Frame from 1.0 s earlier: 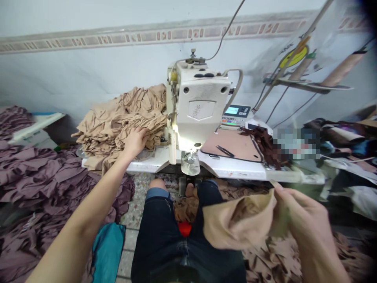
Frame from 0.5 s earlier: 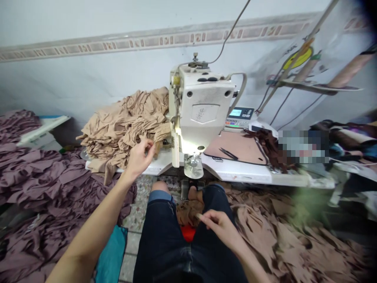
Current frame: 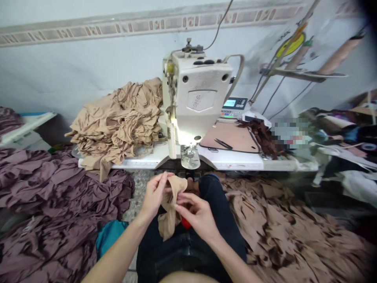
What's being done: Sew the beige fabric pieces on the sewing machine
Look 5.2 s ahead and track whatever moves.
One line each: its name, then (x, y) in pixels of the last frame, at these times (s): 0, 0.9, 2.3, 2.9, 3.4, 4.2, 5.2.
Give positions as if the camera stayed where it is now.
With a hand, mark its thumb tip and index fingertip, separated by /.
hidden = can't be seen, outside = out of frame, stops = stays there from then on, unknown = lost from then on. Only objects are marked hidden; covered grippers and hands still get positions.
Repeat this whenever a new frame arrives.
beige fabric piece: (171, 203) (189, 210) (194, 184) (194, 177) (194, 184) (194, 181) (193, 171)
left hand: (168, 173)/(174, 175) (185, 195)/(183, 206) (182, 170)/(184, 177) (185, 158)/(178, 159) (183, 172)/(184, 172) (183, 167)/(185, 173) (185, 151)/(179, 152)
right hand: (175, 205)/(176, 197) (196, 199)/(195, 207) (205, 169)/(201, 175) (206, 160)/(204, 164) (206, 172)/(205, 179) (209, 167)/(205, 172) (208, 157)/(206, 161)

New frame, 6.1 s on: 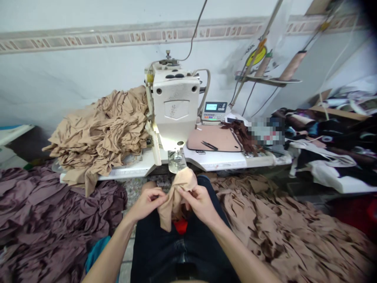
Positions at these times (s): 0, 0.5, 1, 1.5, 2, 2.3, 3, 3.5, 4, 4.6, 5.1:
beige fabric piece: (176, 194) (191, 228) (182, 202) (182, 186) (184, 174) (180, 178) (195, 191) hidden hidden hidden hidden
beige fabric piece: hidden hidden hidden hidden hidden hidden (111, 151) (122, 151) (164, 206) (196, 214) (190, 220)
left hand: (168, 197)/(166, 202) (190, 216)/(185, 218) (170, 188)/(176, 189) (172, 169)/(167, 173) (173, 157)/(167, 156) (167, 159)/(166, 160) (118, 155)/(116, 148) (116, 146)/(112, 145) (159, 186)/(156, 185) (187, 207)/(189, 201) (181, 209)/(181, 212)
right hand: (178, 188)/(185, 201) (191, 218)/(195, 222) (188, 186)/(191, 196) (189, 166)/(191, 172) (193, 157)/(194, 162) (193, 167)/(195, 177) (215, 194)/(216, 196) (214, 194)/(213, 197) (170, 200)/(167, 194) (190, 200)/(191, 201) (189, 217)/(188, 213)

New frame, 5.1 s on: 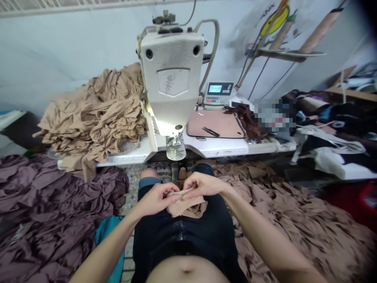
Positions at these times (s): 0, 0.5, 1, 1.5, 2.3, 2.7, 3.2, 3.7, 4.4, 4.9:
beige fabric piece: (187, 205) (175, 188) (178, 177) (180, 167) (168, 162) (165, 167) (179, 212) (179, 192) (177, 171) (179, 161)
left hand: (179, 195)/(179, 197) (167, 180)/(170, 171) (166, 163)/(169, 168) (169, 148)/(162, 148) (154, 152)/(150, 153) (159, 156)/(159, 159) (178, 193)/(177, 190) (173, 181)/(174, 175) (168, 154)/(164, 153) (170, 144)/(165, 141)
right hand: (186, 203)/(186, 198) (182, 175)/(187, 181) (187, 161)/(189, 167) (192, 148)/(194, 153) (197, 158)/(194, 163) (169, 174)/(168, 167) (174, 205)/(186, 211) (185, 178)/(189, 184) (184, 152)/(187, 157) (187, 143)/(188, 149)

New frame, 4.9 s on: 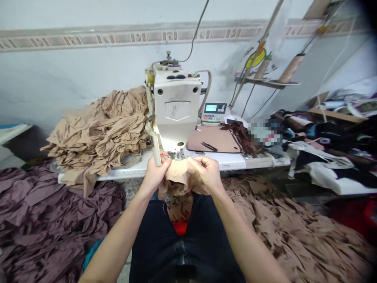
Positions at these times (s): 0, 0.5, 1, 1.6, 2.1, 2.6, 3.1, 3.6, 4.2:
beige fabric piece: (181, 175) (186, 190) (197, 190) hidden hidden hidden hidden hidden hidden
beige fabric piece: hidden hidden (106, 137) (166, 206) (174, 207) (182, 213) (180, 199) (181, 186) (181, 176)
left hand: (172, 158)/(168, 156) (133, 160)/(134, 158) (103, 146)/(102, 145) (171, 185)/(171, 185) (173, 207)/(174, 207) (176, 202)/(176, 200) (167, 186)/(172, 189) (170, 168)/(166, 173) (173, 157)/(167, 158)
right hand: (189, 158)/(189, 164) (199, 195)/(203, 206) (215, 191)/(216, 197) (185, 213)/(187, 211) (175, 206)/(180, 207) (186, 198)/(188, 207) (190, 184)/(189, 192) (191, 166)/(192, 173) (193, 159)/(194, 164)

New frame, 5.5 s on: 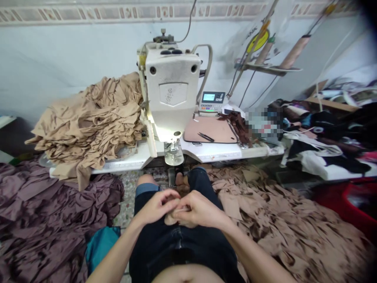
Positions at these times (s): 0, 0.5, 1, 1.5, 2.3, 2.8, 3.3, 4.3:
beige fabric piece: (175, 215) (181, 202) (178, 186) (178, 179) (181, 180) (186, 180) (238, 207) hidden
beige fabric piece: hidden hidden hidden hidden hidden (98, 115) (110, 117) (180, 209)
left hand: (178, 202)/(177, 204) (173, 191)/(175, 183) (167, 172)/(171, 175) (169, 159)/(162, 159) (148, 155)/(149, 153) (96, 118)/(96, 113) (99, 121)/(100, 116) (176, 204)/(177, 197)
right hand: (176, 214)/(182, 223) (185, 187)/(187, 195) (185, 168)/(184, 174) (185, 157)/(187, 163) (199, 181)/(205, 193) (202, 187)/(203, 194) (234, 180)/(235, 181) (179, 200)/(179, 196)

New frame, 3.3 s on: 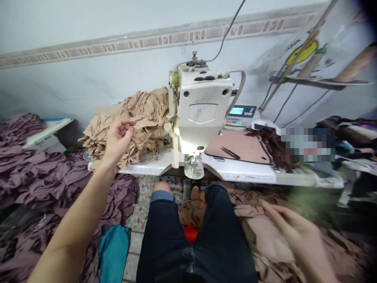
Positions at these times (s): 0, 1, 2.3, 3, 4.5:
beige fabric piece: (141, 125) (195, 224) (190, 218) (191, 193) (183, 179)
left hand: (133, 127)/(134, 123) (191, 219)/(192, 211) (183, 203)/(184, 194) (185, 175)/(186, 181) (171, 168)/(169, 169)
right hand: (263, 207)/(264, 209) (195, 215)/(195, 210) (200, 201)/(202, 209) (204, 175)/(204, 180) (207, 184)/(196, 193)

